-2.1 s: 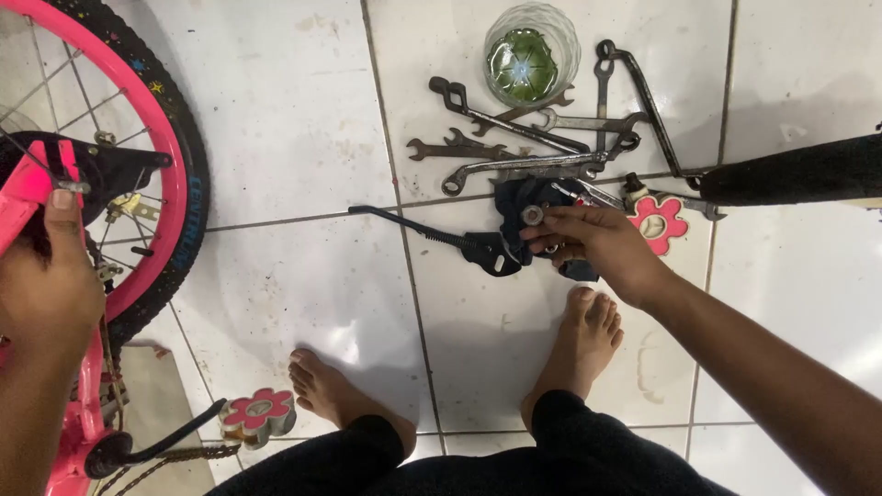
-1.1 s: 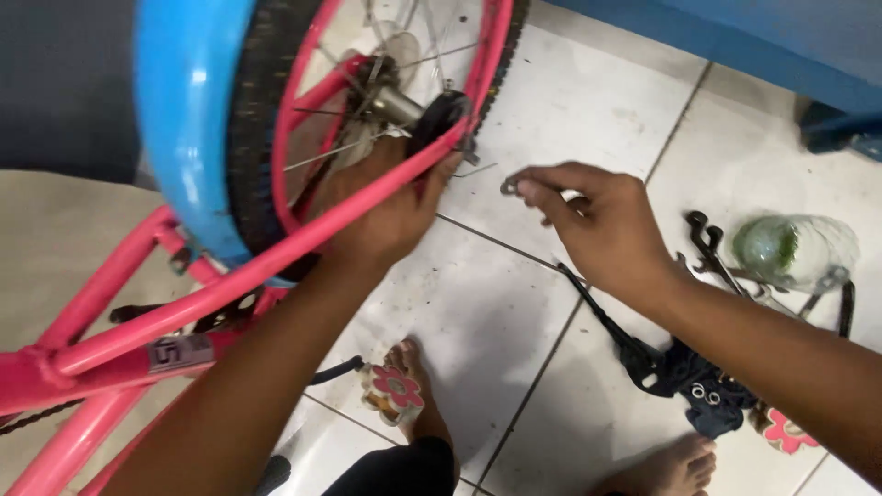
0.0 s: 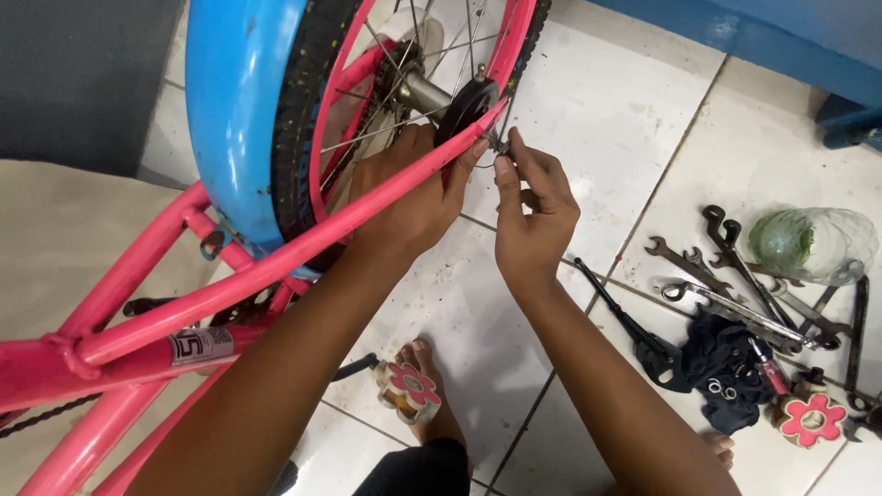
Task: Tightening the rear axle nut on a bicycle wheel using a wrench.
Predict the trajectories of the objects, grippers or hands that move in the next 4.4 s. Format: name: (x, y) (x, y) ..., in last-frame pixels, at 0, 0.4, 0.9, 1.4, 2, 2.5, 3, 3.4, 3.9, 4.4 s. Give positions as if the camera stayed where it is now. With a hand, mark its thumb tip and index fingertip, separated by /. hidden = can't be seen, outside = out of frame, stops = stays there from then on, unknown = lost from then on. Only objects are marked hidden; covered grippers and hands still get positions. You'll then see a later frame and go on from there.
left hand: (482, 146)/(438, 159) (491, 153)/(441, 158) (511, 143)/(452, 161) (488, 133)/(447, 166) (489, 136)/(455, 163) (503, 138)/(453, 161) (498, 136)/(456, 168) (502, 132)/(452, 160) (492, 149)/(443, 164) (490, 141)/(442, 167)
right hand: (506, 162)/(518, 134) (508, 161)/(516, 132) (501, 163)/(514, 131) (491, 161)/(503, 132) (495, 157)/(506, 135) (488, 147)/(496, 129) (496, 148)/(494, 128) (485, 143)/(483, 145) (488, 139)/(485, 150) (492, 134)/(483, 139)

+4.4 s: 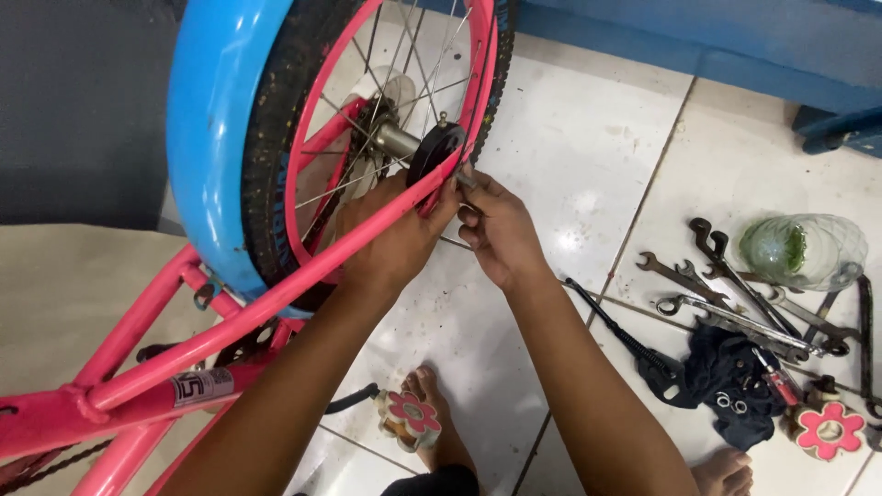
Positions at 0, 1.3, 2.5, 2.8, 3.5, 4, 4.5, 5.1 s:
pink child's bicycle with blue fender: (300, 258) (307, 254) (306, 248) (307, 245) (306, 245) (301, 243) (310, 243) (304, 247)
left hand: (456, 183)/(418, 208) (452, 184)/(414, 206) (462, 191)/(415, 202) (457, 191)/(411, 197) (439, 188)/(411, 201) stops
right hand: (462, 174)/(457, 177) (475, 192)/(465, 172) (472, 183)/(468, 161) (484, 174)/(462, 159) (450, 185)/(465, 163) (446, 185)/(465, 164) (461, 195)/(470, 170) (538, 244)/(517, 236)

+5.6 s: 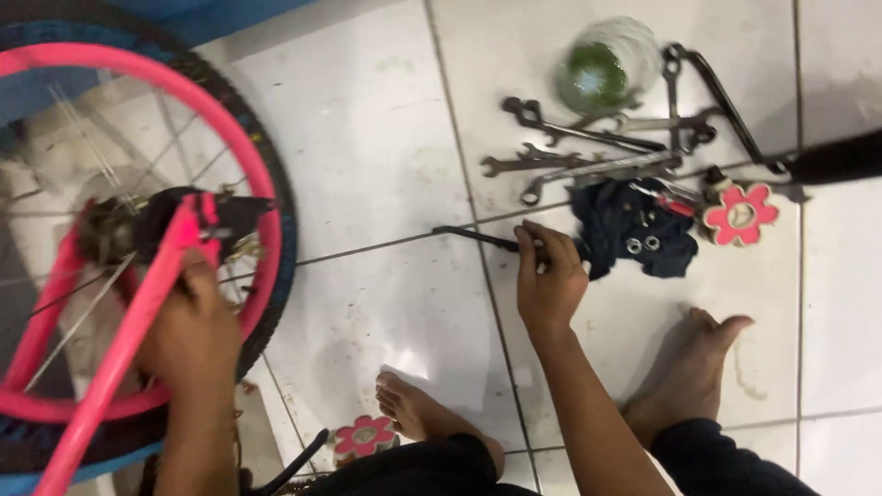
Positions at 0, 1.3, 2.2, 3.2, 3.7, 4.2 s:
pink child's bicycle with blue fender: (131, 282) (151, 264) (63, 403) (91, 394) (85, 396) (81, 402)
black kickstand: (503, 242) (532, 247) (220, 267) (175, 284) (190, 258) (187, 263)
left hand: (190, 255)/(183, 286) (182, 255)/(197, 287) (156, 268)/(156, 284) (188, 253)/(176, 273) (189, 257)/(179, 278) (195, 258)/(169, 279)
right hand: (523, 233)/(524, 229) (523, 233)/(532, 251) (295, 247)/(274, 241) (251, 244)/(208, 230) (259, 236)/(205, 216) (257, 237)/(209, 212)

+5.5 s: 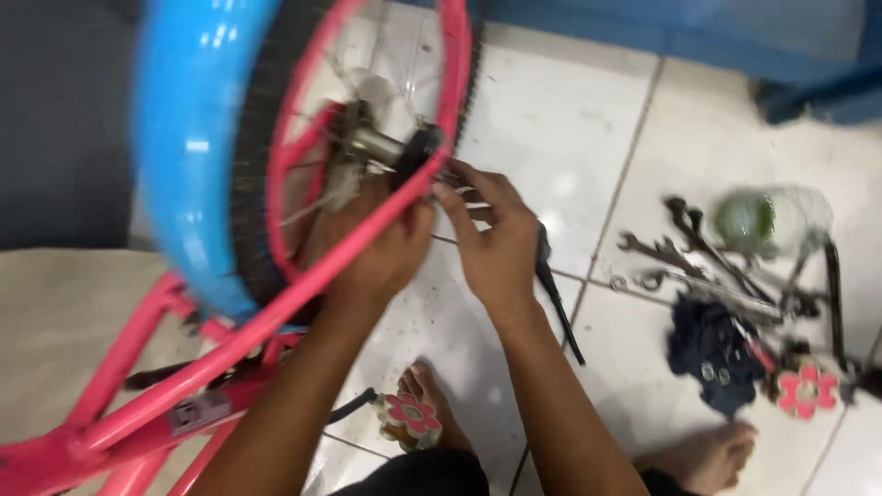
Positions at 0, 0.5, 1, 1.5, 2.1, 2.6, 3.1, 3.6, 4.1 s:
pink child's bicycle with blue fender: (283, 262) (286, 270) (308, 230) (300, 251) (269, 270) (274, 256) (277, 255) stops
black kickstand: (549, 282) (552, 275) (554, 271) (517, 254) (468, 205) (480, 195) (488, 197) (500, 199) (492, 198)
left hand: (422, 197)/(403, 205) (412, 204)/(392, 214) (421, 200)/(400, 208) (413, 196)/(399, 202) (431, 200)/(392, 201) (433, 192)/(392, 209) stops
right hand: (434, 187)/(450, 160) (459, 176)/(465, 158) (533, 276)/(569, 257) (508, 262)/(522, 234) (470, 211)/(466, 185) (473, 203)/(473, 180) (473, 206)/(477, 173) (505, 201)/(503, 162) (466, 184)/(468, 173)

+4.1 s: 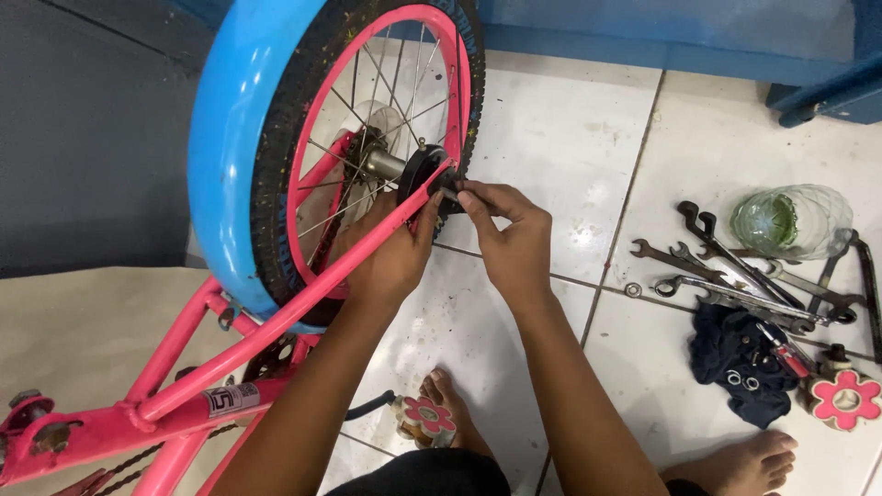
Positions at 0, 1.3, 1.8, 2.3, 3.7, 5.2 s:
pink child's bicycle with blue fender: (306, 265) (309, 271) (305, 269) (305, 269) (304, 267) (363, 214)
black kickstand: (477, 201) (468, 205) (468, 205) (467, 206) (472, 206) (492, 212)
right hand: (461, 193)/(463, 183) (440, 198)/(448, 192) (444, 205)/(450, 195) (445, 207)/(448, 192) (442, 222)/(448, 199) (623, 296)/(626, 271)

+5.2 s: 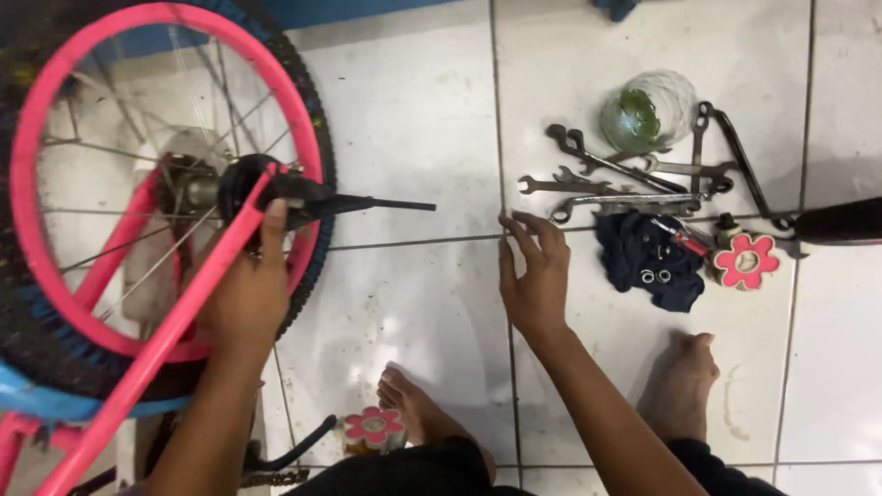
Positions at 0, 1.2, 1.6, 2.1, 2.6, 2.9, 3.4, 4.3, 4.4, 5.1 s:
pink child's bicycle with blue fender: (179, 255) (200, 234) (192, 243) (134, 338) (135, 345) stops
black kickstand: (338, 204) (345, 201) (347, 202) (289, 204) (281, 214) (284, 211) (300, 212) stops
small metal axle nut: hidden (565, 217) (525, 216) (269, 207) (215, 220) (214, 221) (211, 222) (241, 222) (261, 214) (227, 219)
left hand: (277, 206)/(261, 245) (281, 208)/(251, 218) (287, 203)/(257, 230) (268, 212)/(242, 240) (256, 210)/(236, 243) (253, 214)/(243, 247) (258, 214)/(250, 248) (252, 214)/(251, 246) stops
right hand: (508, 242)/(501, 218) (549, 227)/(552, 221) (512, 223)/(524, 215) (307, 203)/(309, 190) (286, 215)/(282, 190) (280, 216)/(278, 192) (272, 219)/(270, 196) (308, 208)/(295, 184) (323, 203)/(308, 187) (289, 215)/(285, 194)

